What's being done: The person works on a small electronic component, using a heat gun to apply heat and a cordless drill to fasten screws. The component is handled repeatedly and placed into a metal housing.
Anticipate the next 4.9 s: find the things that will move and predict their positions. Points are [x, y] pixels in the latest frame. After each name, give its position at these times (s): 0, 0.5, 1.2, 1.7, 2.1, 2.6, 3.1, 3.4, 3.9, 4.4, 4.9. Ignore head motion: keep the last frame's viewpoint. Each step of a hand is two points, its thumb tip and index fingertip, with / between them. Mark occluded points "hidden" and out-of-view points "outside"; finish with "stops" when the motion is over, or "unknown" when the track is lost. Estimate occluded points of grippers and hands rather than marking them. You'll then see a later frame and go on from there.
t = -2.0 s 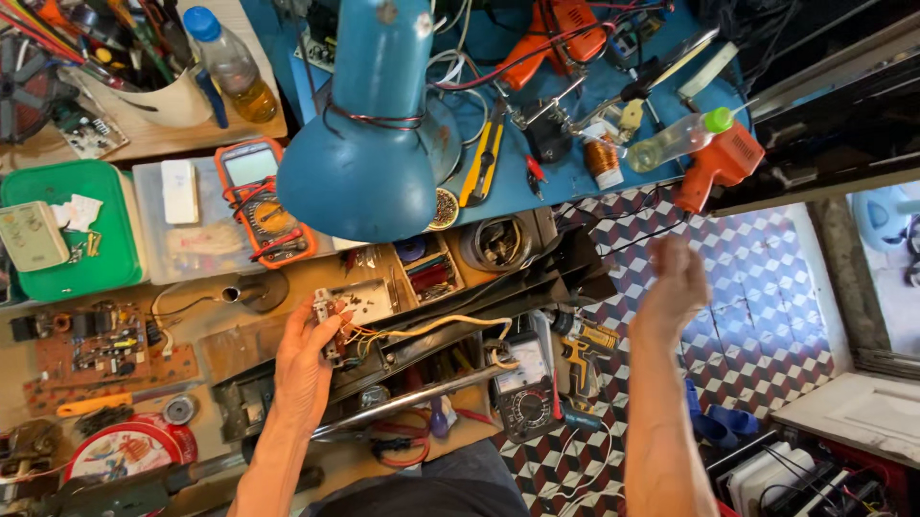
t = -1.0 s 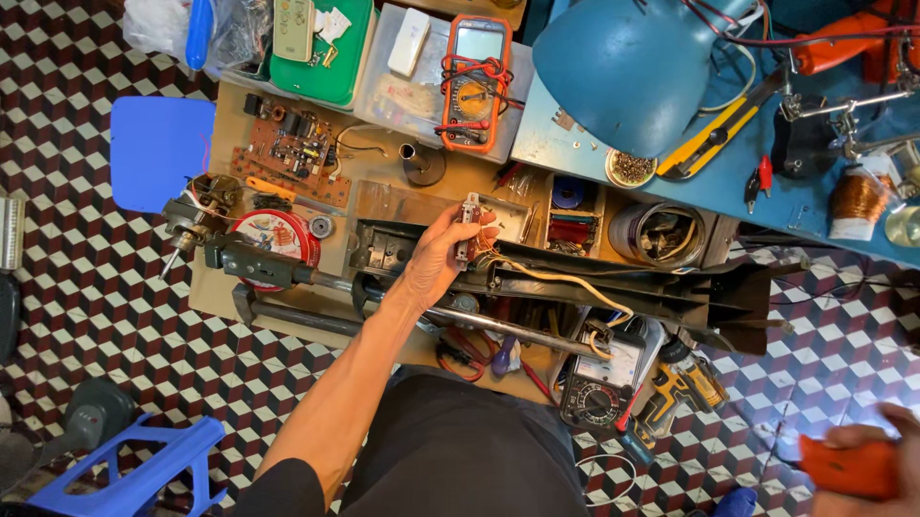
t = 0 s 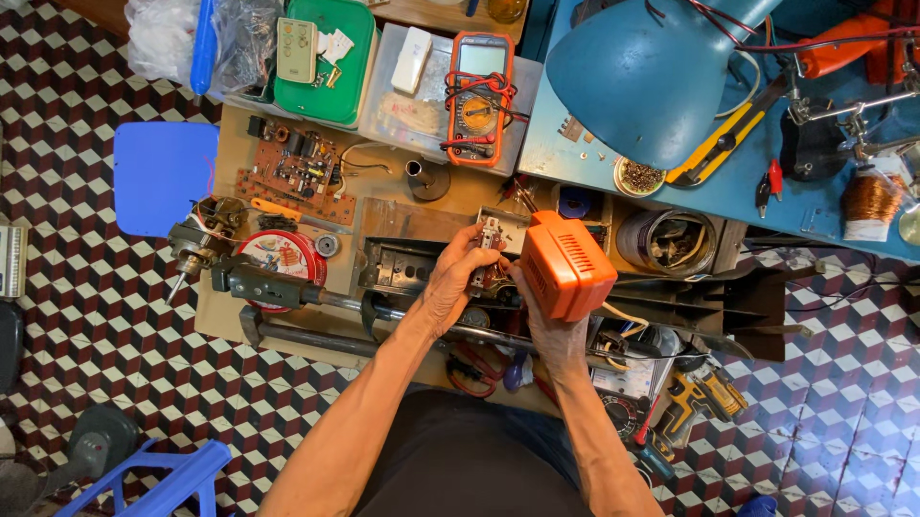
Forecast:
orange soldering gun: [565, 267] [562, 252] [573, 252] [567, 251] [571, 253] [575, 252] [566, 249] [564, 249] [585, 274] [590, 302] [589, 302]
left hand: [491, 251]/[494, 226] [493, 246]/[501, 217] [494, 244]/[484, 216] [506, 252]/[489, 219] [509, 252]/[489, 220] [514, 252]/[494, 214] [505, 251]/[491, 216] stops
right hand: [522, 286]/[522, 263] [509, 265]/[537, 234] [517, 262]/[525, 254] [514, 263]/[521, 255] [517, 265]/[527, 252] [520, 265]/[530, 250] [512, 265]/[525, 249] [510, 264]/[524, 251] [534, 287]/[548, 273] [542, 319]/[550, 300] [542, 317]/[553, 296]

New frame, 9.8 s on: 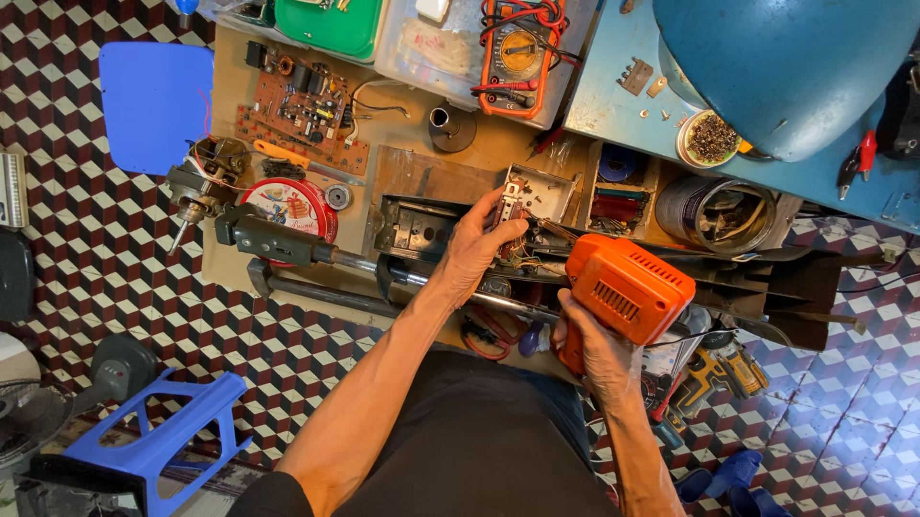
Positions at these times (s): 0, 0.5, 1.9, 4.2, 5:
right hand: [565, 300]/[571, 287] [565, 300]/[573, 287] [572, 303]/[574, 294] outside [544, 251]/[550, 239]

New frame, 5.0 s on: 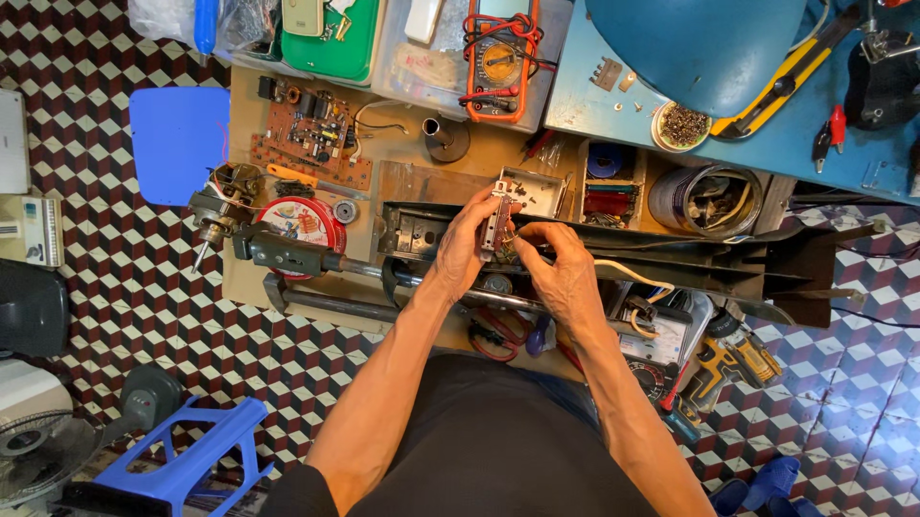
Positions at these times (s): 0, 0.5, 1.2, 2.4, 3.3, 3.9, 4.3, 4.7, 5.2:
push-button switch assembly with wires: [497, 220] [497, 220] [495, 219] [494, 217] [489, 226] [486, 240] [491, 217] [500, 199] [510, 189]
left hand: [490, 200]/[505, 183] [490, 198]/[503, 182] [486, 203]/[492, 184] [487, 197]/[502, 184] [484, 203]/[494, 199] [458, 215]/[472, 210] [449, 217]/[460, 208] [451, 205]/[472, 201] [492, 224]/[500, 209]
right hand: [521, 244]/[527, 235] [527, 239]/[531, 239] [514, 232]/[512, 226] [518, 225]/[518, 225] [540, 262]/[544, 227] [521, 239]/[520, 234] [533, 209]/[527, 212] [544, 196]/[534, 197] [553, 193]/[546, 197]

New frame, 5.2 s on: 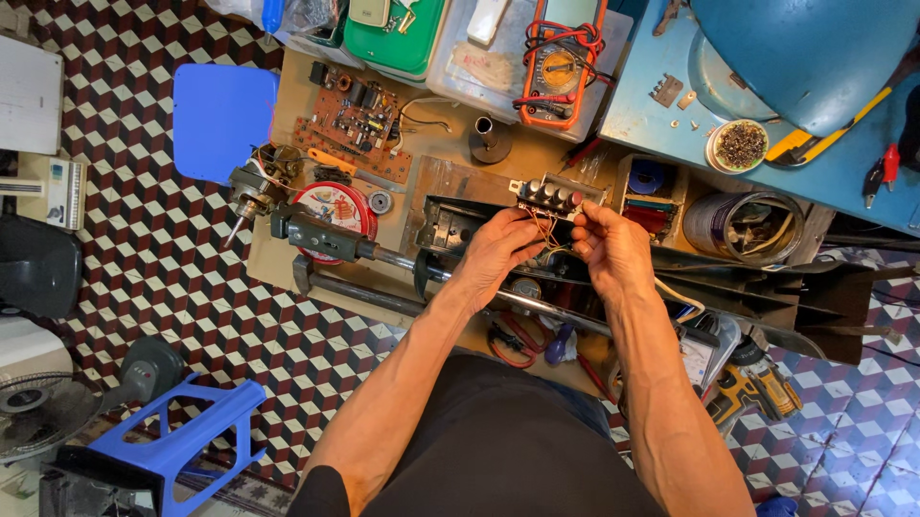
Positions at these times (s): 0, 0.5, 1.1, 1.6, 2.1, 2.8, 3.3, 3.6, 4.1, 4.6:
push-button switch assembly with wires: [549, 195] [548, 194] [535, 203] [493, 232] [506, 223] [510, 222] [511, 226] [504, 226] [497, 237] [492, 244]
left hand: [531, 226]/[538, 213] [529, 220]/[538, 215] [487, 225]/[488, 204] [424, 231]/[422, 221] [468, 220]/[470, 209] [477, 200]/[479, 201] [479, 215]/[480, 194] [469, 220]/[474, 200] [463, 228]/[468, 218] [458, 227]/[466, 222]
right hand: [592, 203]/[584, 207] [592, 204]/[584, 207] [579, 213]/[570, 214] [547, 232]/[540, 235] [553, 227]/[544, 229] [551, 236]/[546, 233] [526, 260]/[530, 253] [528, 249]/[526, 240] [568, 267]/[551, 258] [571, 303]/[571, 291]

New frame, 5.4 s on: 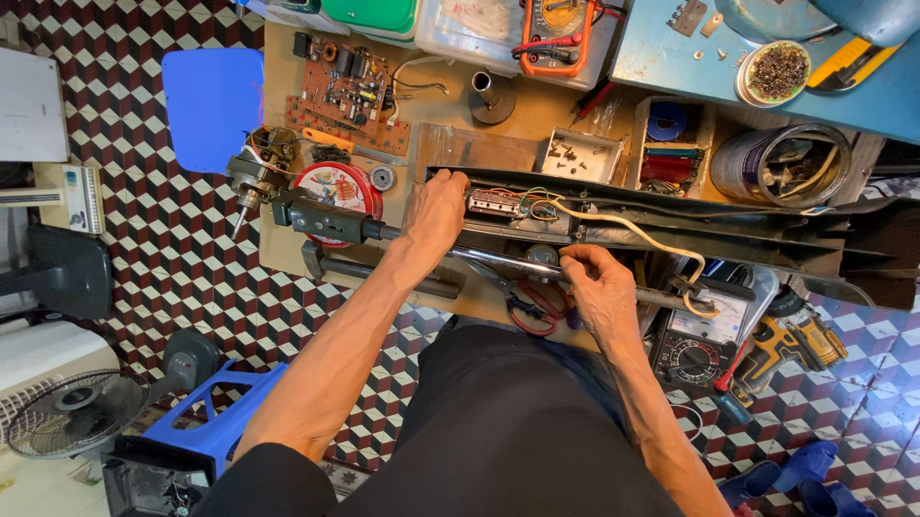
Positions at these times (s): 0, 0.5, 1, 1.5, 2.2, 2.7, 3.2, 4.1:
left hand: [455, 195]/[459, 188] [483, 219]/[490, 184] [492, 200]/[494, 189] [490, 205]/[496, 184] [484, 217]/[491, 187] [481, 214]/[487, 187] [483, 214]/[488, 185] [417, 194]/[394, 167]
right hand: [567, 260]/[563, 252] [568, 260]/[563, 253] [570, 258]/[564, 252] [569, 259]/[564, 253] [571, 259]/[564, 254] [571, 258]/[563, 255] [569, 258]/[564, 256] [581, 235]/[577, 226]

